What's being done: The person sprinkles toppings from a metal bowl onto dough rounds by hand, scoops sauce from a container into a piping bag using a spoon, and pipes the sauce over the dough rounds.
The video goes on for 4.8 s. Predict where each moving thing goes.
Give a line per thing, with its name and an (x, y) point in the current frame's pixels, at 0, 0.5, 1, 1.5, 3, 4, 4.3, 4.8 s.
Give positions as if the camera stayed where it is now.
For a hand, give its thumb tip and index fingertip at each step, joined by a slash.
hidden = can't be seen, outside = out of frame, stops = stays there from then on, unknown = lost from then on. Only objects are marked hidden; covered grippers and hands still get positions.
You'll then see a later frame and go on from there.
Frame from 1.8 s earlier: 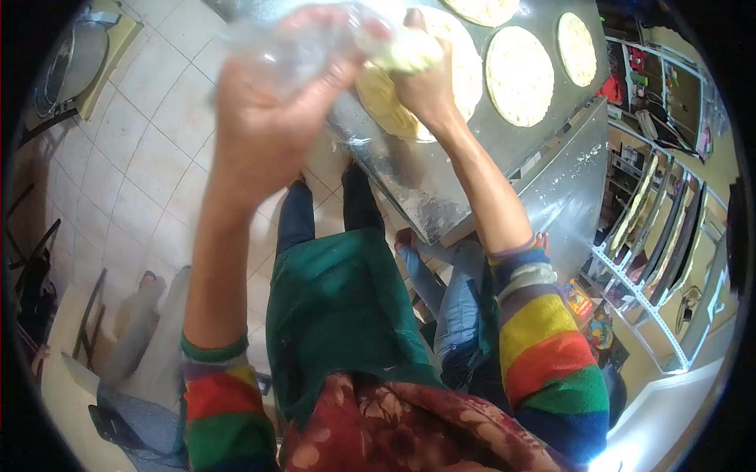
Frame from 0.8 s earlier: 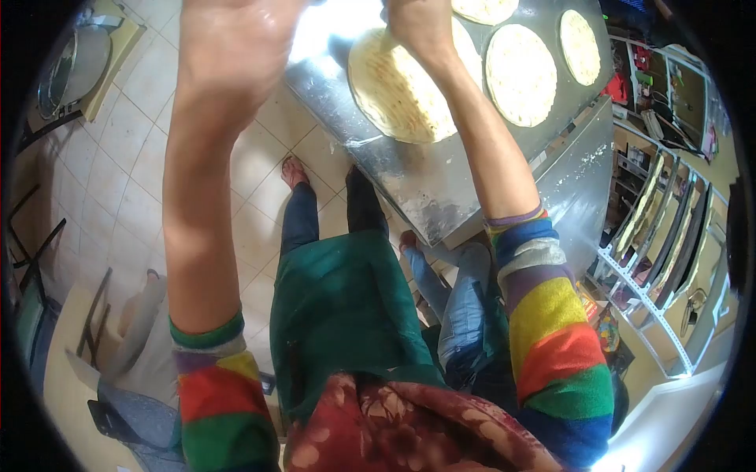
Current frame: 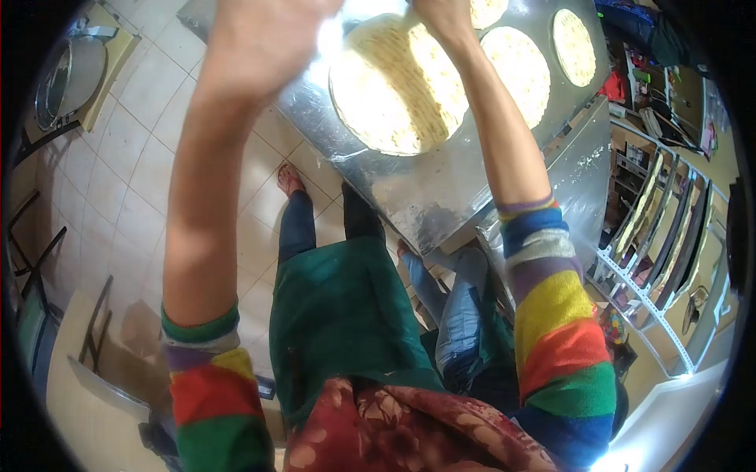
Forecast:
clear plastic piping bag of pale sauce: hidden (459, 9) (464, 11) (453, 13) (521, 401) (603, 350) (633, 222) (572, 22)
left hand: outside outside outside outside (526, 429)/(555, 423) (615, 385)/(650, 371) (680, 279)/(707, 259) (598, 19)/(625, 9)
right hand: outside outside/(430, 13) outside/(428, 11) outside (516, 360)/(502, 352) (582, 303)/(618, 289) (573, 179)/(600, 138) (523, 34)/(502, 31)

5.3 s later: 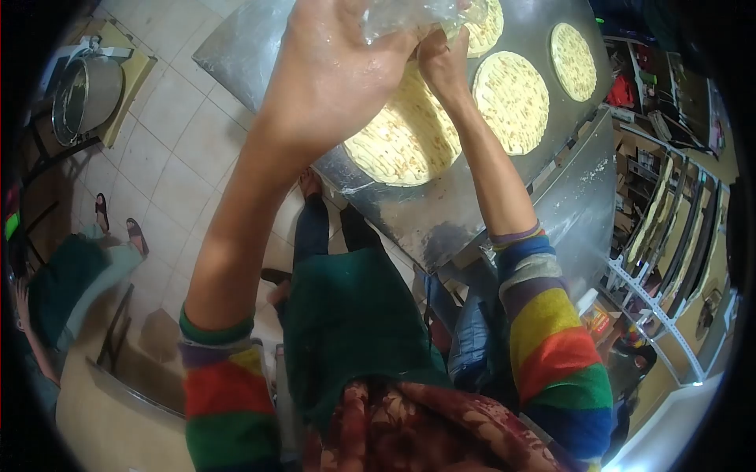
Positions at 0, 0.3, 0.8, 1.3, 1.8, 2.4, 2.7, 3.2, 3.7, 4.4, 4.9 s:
clear plastic piping bag of pale sauce: (431, 21) (457, 47) (504, 95) (465, 310) (436, 403) (387, 422) (392, 423) (410, 425) (471, 419) (506, 396) (531, 360)
left hand: (408, 19)/outside (440, 54)/(462, 27) (583, 137)/(584, 97) (504, 387)/(510, 367) (455, 452)/(464, 446) (438, 449)/(438, 444) (444, 442)/(441, 437) (457, 436)/(455, 434) (479, 419)/(479, 414) (503, 402)/(504, 397) (502, 396)/(500, 391)
right hand: (417, 8)/(403, 35) (445, 34)/(421, 72) (539, 84)/(501, 134) (514, 337)/(482, 347) (432, 433)/(434, 425) (408, 438)/(404, 430) (414, 441)/(408, 431) (430, 439)/(424, 429) (486, 424)/(482, 416) (520, 400)/(515, 394) (540, 371)/(540, 366)

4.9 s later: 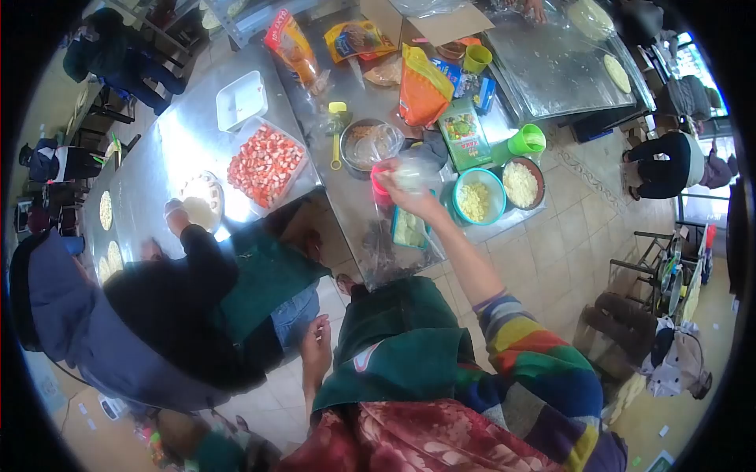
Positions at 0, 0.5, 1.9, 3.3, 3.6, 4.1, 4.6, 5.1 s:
clear plastic piping bag of pale sauce: (408, 177) (374, 196) (374, 196) (374, 196) (374, 196) hidden hidden hidden
left hand: (327, 325)/(327, 317) (331, 322)/(329, 314) (329, 347)/(326, 342) (330, 369)/(328, 366) (327, 377)/(329, 379) (322, 416)/(327, 415) (287, 398)/(296, 401) (244, 380)/(250, 383)
right hand: (379, 180)/(381, 173) (428, 158)/(423, 148) (374, 72)/(374, 64) (355, 84)/(358, 72) (265, 120)/(260, 116) (243, 463)/(243, 461) (230, 423)/(233, 421) (214, 413)/(216, 411)

